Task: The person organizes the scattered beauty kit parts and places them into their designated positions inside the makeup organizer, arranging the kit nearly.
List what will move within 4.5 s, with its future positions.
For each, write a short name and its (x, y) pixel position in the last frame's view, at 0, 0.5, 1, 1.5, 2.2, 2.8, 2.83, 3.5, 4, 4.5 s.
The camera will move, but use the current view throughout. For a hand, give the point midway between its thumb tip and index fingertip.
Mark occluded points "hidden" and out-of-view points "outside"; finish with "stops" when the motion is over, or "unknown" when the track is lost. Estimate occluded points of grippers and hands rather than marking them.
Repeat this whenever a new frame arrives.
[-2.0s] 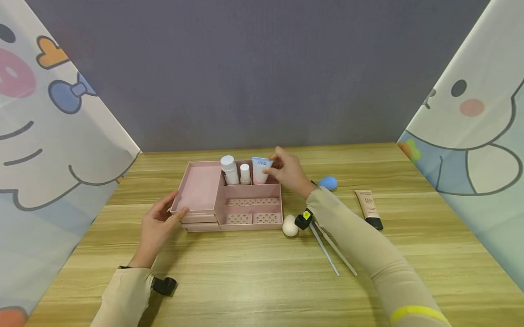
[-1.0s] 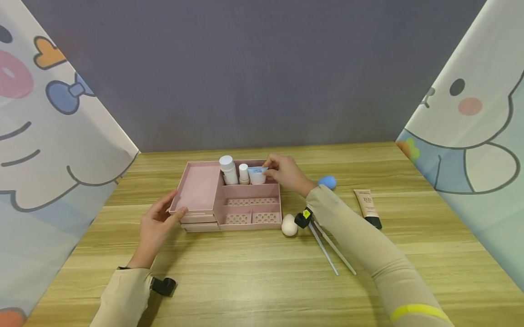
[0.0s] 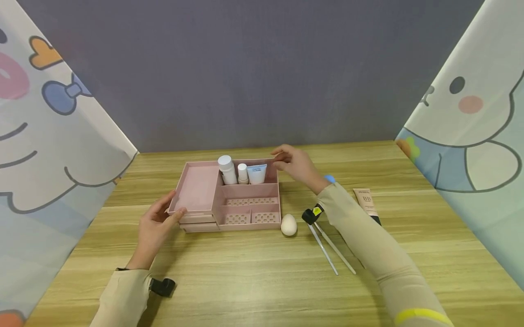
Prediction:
right hand: (272, 160) (287, 156) (305, 156) (325, 158) (353, 166) (368, 178) (369, 179) (371, 191) stops

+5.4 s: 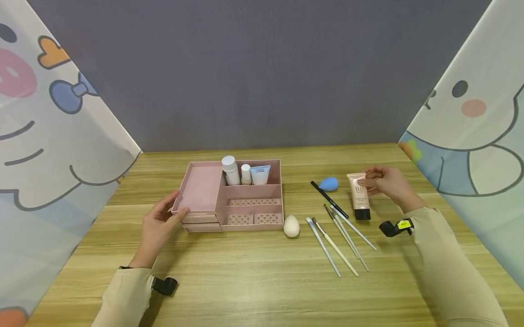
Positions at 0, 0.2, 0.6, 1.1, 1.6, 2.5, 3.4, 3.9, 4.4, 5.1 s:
beige BB cream tube with black cap: (359, 195) (356, 192) (347, 185) (337, 181) (323, 180) (302, 179) (284, 166) (280, 166) (277, 169) (275, 171)
right hand: (364, 178) (362, 175) (355, 168) (346, 165) (332, 165) (312, 166) (299, 160) (291, 161) (284, 164) (280, 167)

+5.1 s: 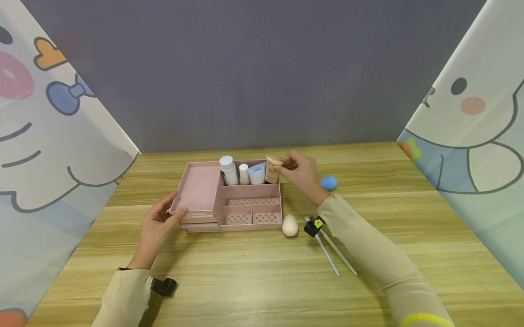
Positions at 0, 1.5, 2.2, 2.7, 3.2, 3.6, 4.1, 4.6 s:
right hand: (277, 166) (274, 177) (274, 175) (281, 169) (299, 169) (311, 174) (325, 183) (333, 192)

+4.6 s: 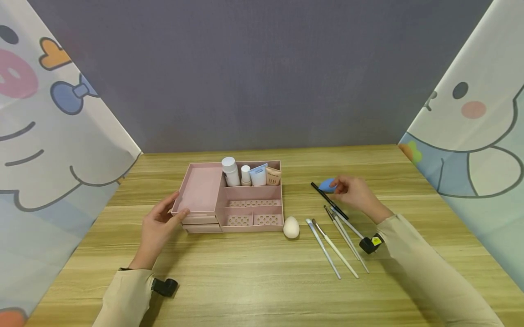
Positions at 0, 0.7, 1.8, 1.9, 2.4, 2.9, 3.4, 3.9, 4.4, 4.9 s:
black makeup pencil: (330, 201) (330, 201) (331, 202) (332, 202) (334, 202) (330, 198) (322, 194) (308, 192) (295, 191) (281, 192)
right hand: (334, 195) (335, 203) (336, 207) (336, 207) (339, 206) (334, 201) (326, 197) (313, 195) (300, 195) (286, 196)

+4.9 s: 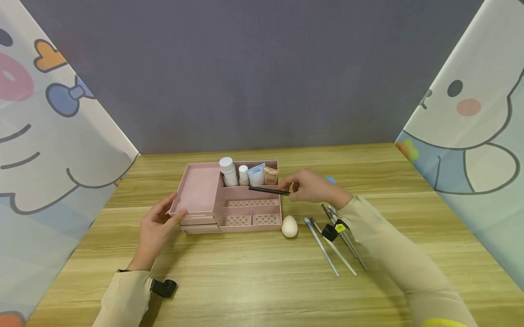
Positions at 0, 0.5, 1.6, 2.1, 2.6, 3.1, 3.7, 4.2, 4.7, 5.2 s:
black makeup pencil: (278, 192) (265, 194) (249, 198) (248, 201) (249, 203) hidden hidden hidden hidden hidden
right hand: (284, 195) (273, 196) (256, 198) (254, 203) (253, 201) (254, 199) (263, 192) (276, 188) (291, 184) (308, 178)

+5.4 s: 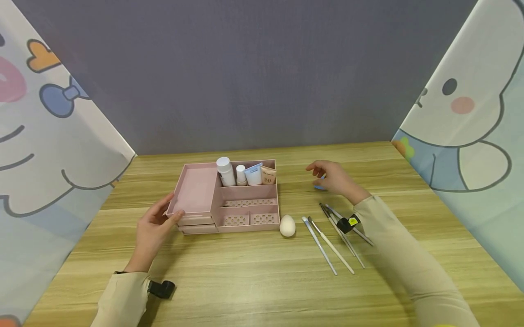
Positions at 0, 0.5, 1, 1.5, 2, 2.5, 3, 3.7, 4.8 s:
blue makeup sponge: (320, 187) (320, 187) (323, 183) (323, 183) (323, 182) (319, 180) (317, 181) (309, 184) (298, 191)
right hand: (312, 178) (323, 181) (326, 183) (327, 183) (326, 183) (323, 181) (320, 182) (311, 185) (300, 194)

